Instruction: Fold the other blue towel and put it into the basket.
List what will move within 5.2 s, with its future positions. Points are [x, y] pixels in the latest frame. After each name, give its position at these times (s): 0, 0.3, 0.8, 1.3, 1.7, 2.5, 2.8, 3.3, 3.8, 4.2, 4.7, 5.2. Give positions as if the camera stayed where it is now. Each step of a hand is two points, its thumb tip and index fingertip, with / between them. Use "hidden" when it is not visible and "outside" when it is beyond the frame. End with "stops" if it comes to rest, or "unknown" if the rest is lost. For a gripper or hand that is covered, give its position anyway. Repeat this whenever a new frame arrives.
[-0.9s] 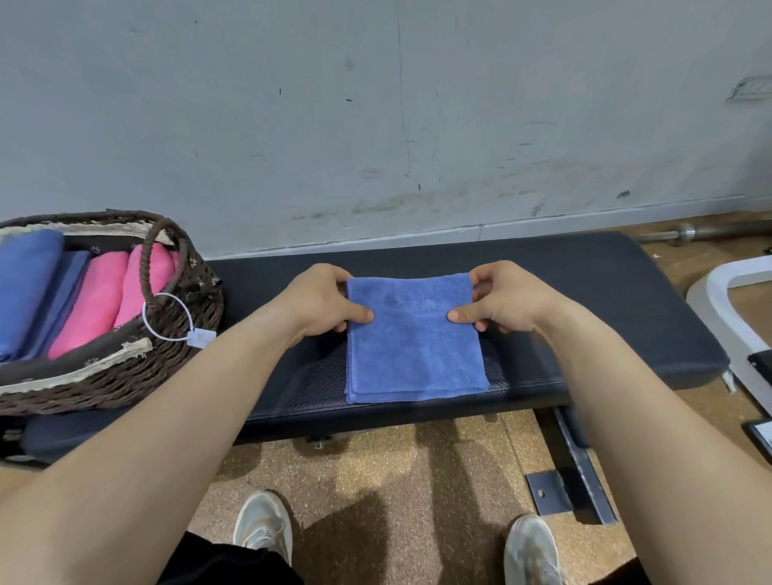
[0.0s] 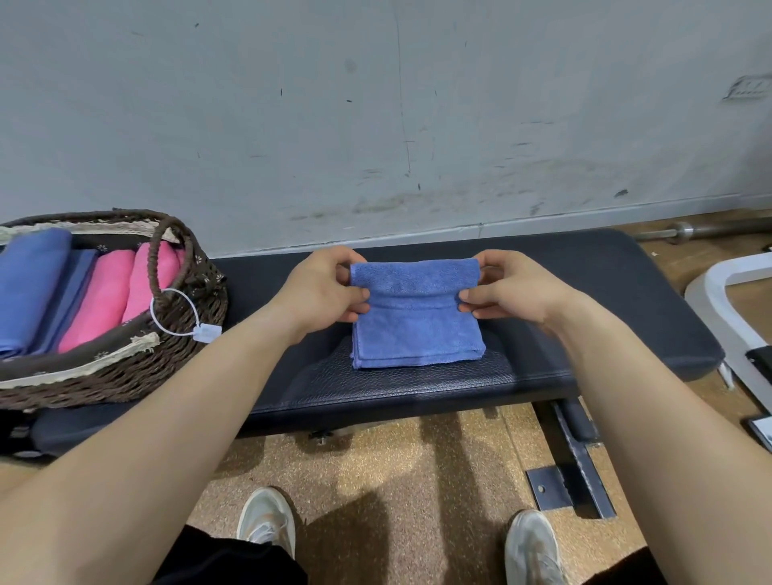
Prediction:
blue towel: [416, 312] [417, 321] [421, 338] [416, 339] [421, 339] [424, 342] [424, 344] [425, 388] [149, 274] [49, 246] [79, 297] [97, 290]
left hand: [362, 293]/[367, 276] [359, 312]/[363, 299] [353, 345]/[370, 342] [335, 329]/[376, 346] [420, 280]/[395, 285] [411, 294]/[400, 279] [412, 295]/[407, 290] [423, 378]/[406, 339] [106, 251]/[110, 278] [8, 287]/outside outside/[15, 253] [41, 330]/[57, 256]
right hand: [462, 298]/[459, 282] [469, 312]/[466, 298] [493, 338]/[474, 333] [437, 309]/[440, 300] [437, 320]/[444, 307] [439, 291]/[440, 280] [435, 291]/[434, 283] [421, 380]/[442, 362] [179, 231]/[197, 174] [52, 188]/[37, 157] [93, 247]/[88, 216] [90, 329]/[122, 277]

